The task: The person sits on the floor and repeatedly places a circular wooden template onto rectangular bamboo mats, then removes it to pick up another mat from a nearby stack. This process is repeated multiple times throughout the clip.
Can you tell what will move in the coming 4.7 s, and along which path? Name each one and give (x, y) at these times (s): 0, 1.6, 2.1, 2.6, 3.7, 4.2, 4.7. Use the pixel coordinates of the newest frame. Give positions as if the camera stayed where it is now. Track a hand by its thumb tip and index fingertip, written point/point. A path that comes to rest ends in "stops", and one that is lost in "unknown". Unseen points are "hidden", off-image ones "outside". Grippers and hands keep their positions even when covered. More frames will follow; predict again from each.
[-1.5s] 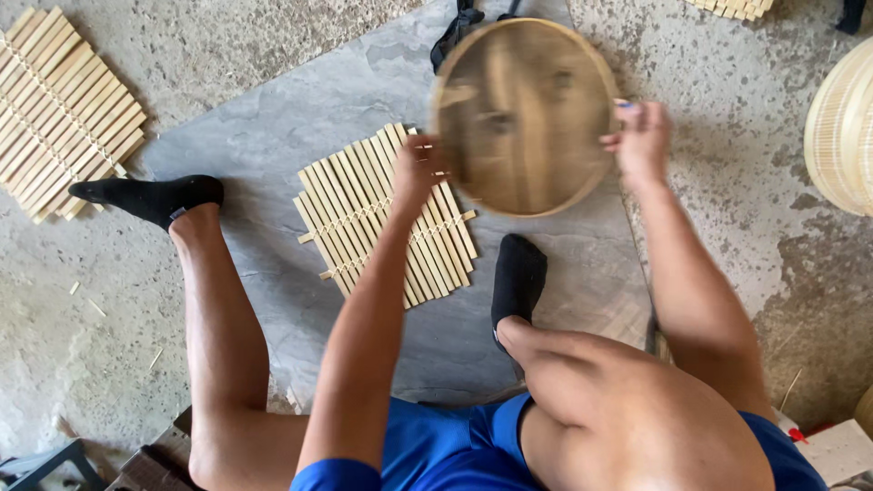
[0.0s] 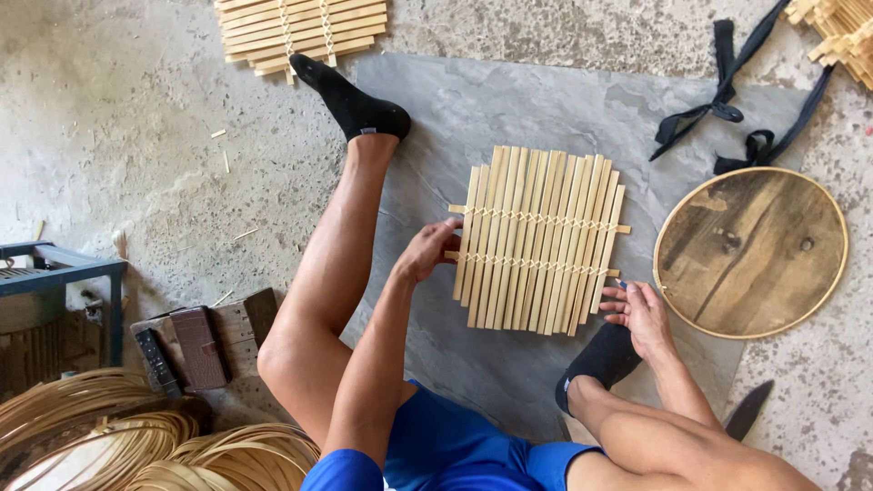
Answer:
bamboo slat mat: (537, 240) (500, 24) stops
bamboo slat mat: hidden outside outside (559, 210) (510, 264) (522, 250) (532, 256)
small blue and white pen: (621, 284) hidden hidden hidden hidden (580, 262) (595, 266)
left hand: (453, 224)/(469, 228) outside outside (437, 177)/(448, 183) (433, 245)/(430, 252) (436, 246)/(437, 239) (445, 244)/(446, 239)
right hand: (632, 285)/(621, 285) (571, 293)/(563, 297) unknown

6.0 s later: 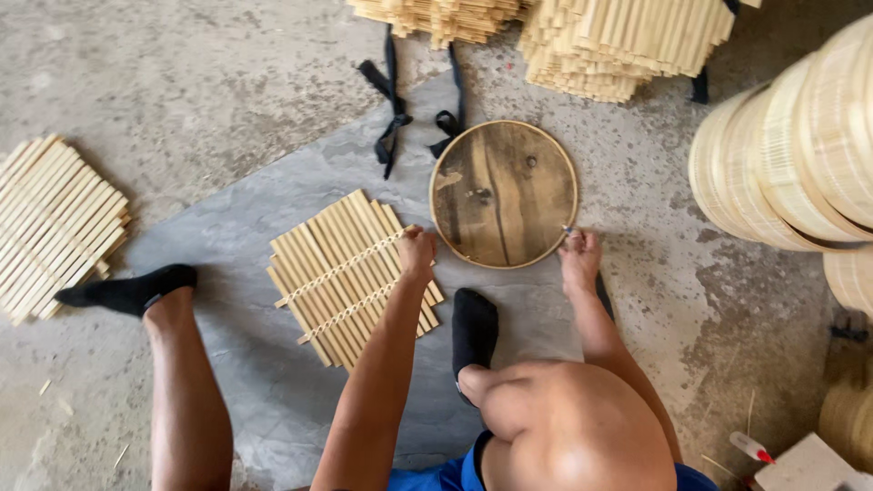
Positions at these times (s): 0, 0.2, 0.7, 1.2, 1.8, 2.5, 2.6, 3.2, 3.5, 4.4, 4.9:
round wooden template: (503, 194) (481, 198) (361, 293) (352, 299) (354, 296) (356, 291) (355, 291) (360, 288) (364, 282) stops
small blue and white pen: (567, 230) (546, 236) (445, 292) (428, 300) (430, 301) (434, 272) (433, 272) (439, 264) (441, 260) stops
left hand: (426, 233)/(425, 225) (430, 234)/(432, 236) (310, 352)/(318, 344) (303, 357)/(311, 350) (308, 349)/(304, 350) (300, 346)/(298, 346) (299, 346)/(298, 347) (298, 350)/(300, 348) (294, 349)/(297, 345) stops
right hand: (573, 229)/(570, 229) (552, 235)/(548, 232) (454, 284)/(444, 279) (432, 295)/(433, 294) (433, 295)/(436, 294) (440, 260)/(436, 267) (440, 262)/(437, 269) (439, 258)/(436, 265) (443, 255)/(441, 261) (440, 250)/(440, 254) (442, 250)/(441, 253)

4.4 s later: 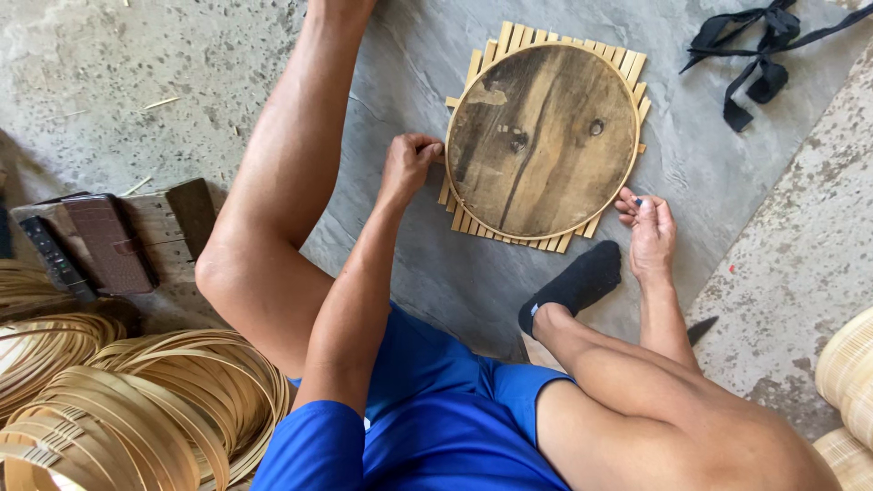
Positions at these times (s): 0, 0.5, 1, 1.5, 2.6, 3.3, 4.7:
round wooden template: (542, 140) (538, 142) (538, 145) (544, 145) (515, 135) (513, 123) (525, 137)
small blue and white pen: (637, 203) (633, 200) (635, 200) (638, 200) (674, 174) hidden hidden
left hand: (439, 145)/(439, 144) (437, 143)/(436, 142) (442, 147)/(440, 150) (451, 147)/(445, 144) (504, 153)/(514, 113) (516, 137)/(528, 91) (524, 147)/(541, 93)
right hand: (646, 199)/(635, 200) (644, 198)/(634, 197) (640, 198)/(632, 195) (652, 201)/(636, 201) (686, 176)/(682, 171) (425, 65)/(423, 60) (590, 42)/(589, 36)

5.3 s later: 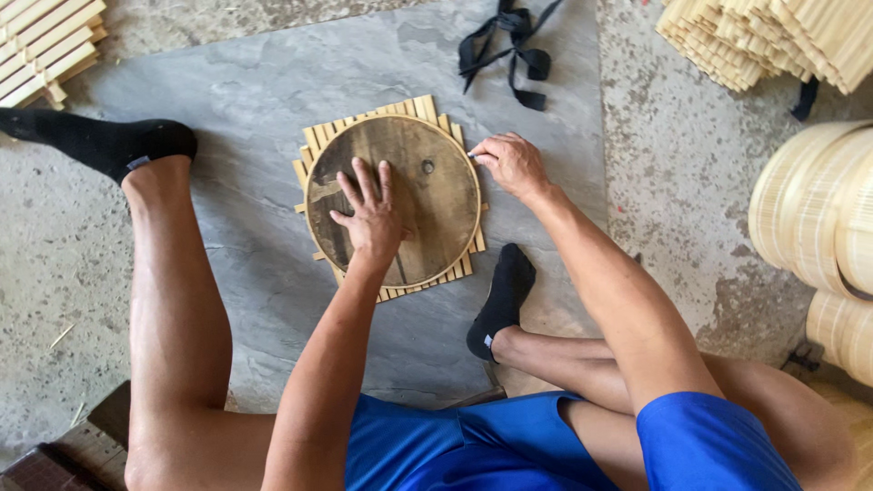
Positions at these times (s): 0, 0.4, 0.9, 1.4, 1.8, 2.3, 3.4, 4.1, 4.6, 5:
round wooden template: (393, 202) (389, 199) (395, 195) (423, 180) (428, 172) (425, 169) (381, 183) (361, 200) (344, 190) (334, 182)
small blue and white pen: (472, 154) (482, 179) (483, 221) hidden hidden hidden (429, 273) (473, 230) (512, 192) (472, 229)
left hand: (411, 237)/(383, 162) (411, 240)/(385, 164) (408, 227)/(381, 163) (389, 202)/(375, 159) (388, 200)/(372, 153) (385, 201)/(365, 152) (378, 216)/(357, 157) (389, 244)/(358, 165) (390, 236)/(357, 154) (384, 233)/(353, 146)
right hand: (478, 157)/(478, 155) (487, 179)/(488, 176) (489, 226)/(490, 219) (330, 285)/(321, 275) (307, 278)/(305, 269) (323, 288)/(319, 279) (448, 283)/(432, 275) (468, 195)/(465, 201) (516, 193)/(519, 196) (472, 230)/(472, 226)

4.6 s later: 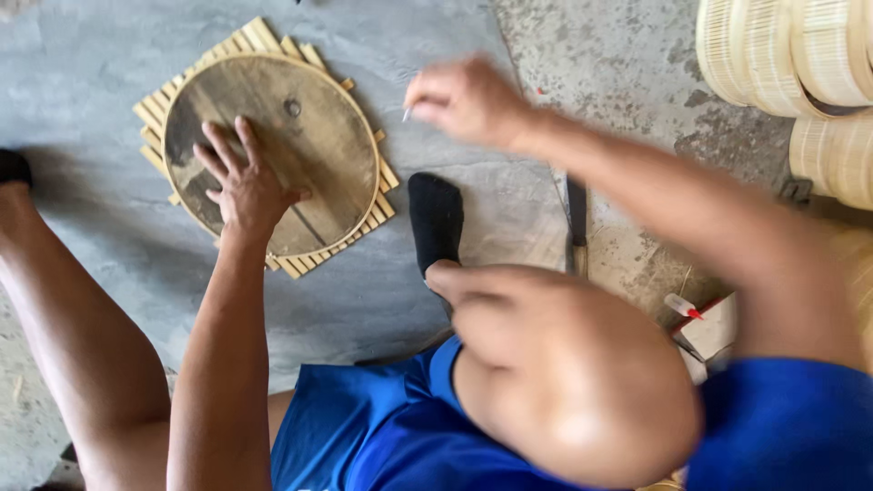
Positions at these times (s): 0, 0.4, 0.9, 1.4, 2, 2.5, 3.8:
round wooden template: (270, 155) (278, 144) (277, 143) (284, 151) (492, 62) stops
bamboo slat mat: (266, 149) (266, 149) (266, 149) (266, 149) (266, 149) (272, 173) outside
small blue and white pen: (406, 112) (395, 164) (382, 128) (377, 124) (536, 18) hidden hidden
left hand: (312, 198)/(235, 118) (304, 196)/(225, 110) (299, 198)/(219, 108) (201, 219)/(185, 219) (261, 117)/(255, 103) (198, 217)/(211, 216) outside
right hand: (410, 112)/(416, 114) (394, 166)/(395, 161) (383, 128)/(387, 127) (380, 121)/(380, 125) (542, 15)/(536, 19) (394, 148)/(385, 154) (396, 198)/(390, 204)

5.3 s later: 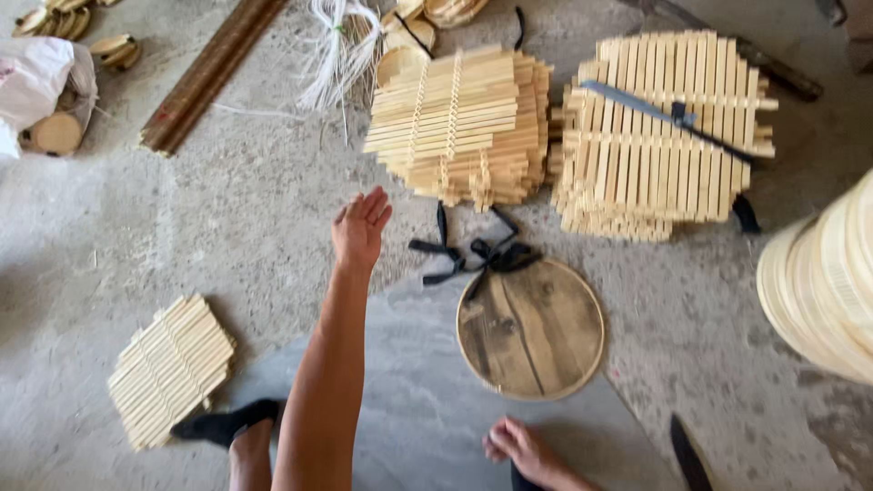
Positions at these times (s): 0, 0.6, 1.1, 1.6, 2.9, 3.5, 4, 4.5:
round wooden template: (529, 327) (529, 327) (529, 327) (529, 327) (529, 327) (529, 327) (517, 297) (513, 367)
bamboo slat mat: (445, 112) (403, 101) (368, 77) (293, 317) (390, 393) (407, 392) stops
small blue and white pen: hidden hidden hidden hidden (470, 381) (474, 372) (594, 336) (643, 361)
left hand: (357, 200)/(366, 196) (395, 173)/(380, 173) (337, 134)/(343, 137) (265, 382)/(275, 369) (329, 440)/(325, 437) (355, 432)/(351, 424) (486, 346)/(490, 349) (461, 396)/(470, 403)
right hand: (493, 424)/(490, 433) (463, 438)/(463, 442) (468, 450)/(468, 454) (486, 324)/(478, 310) (467, 380)/(474, 379) (475, 371)/(477, 375) (599, 336)/(599, 329) (651, 363)/(625, 358)

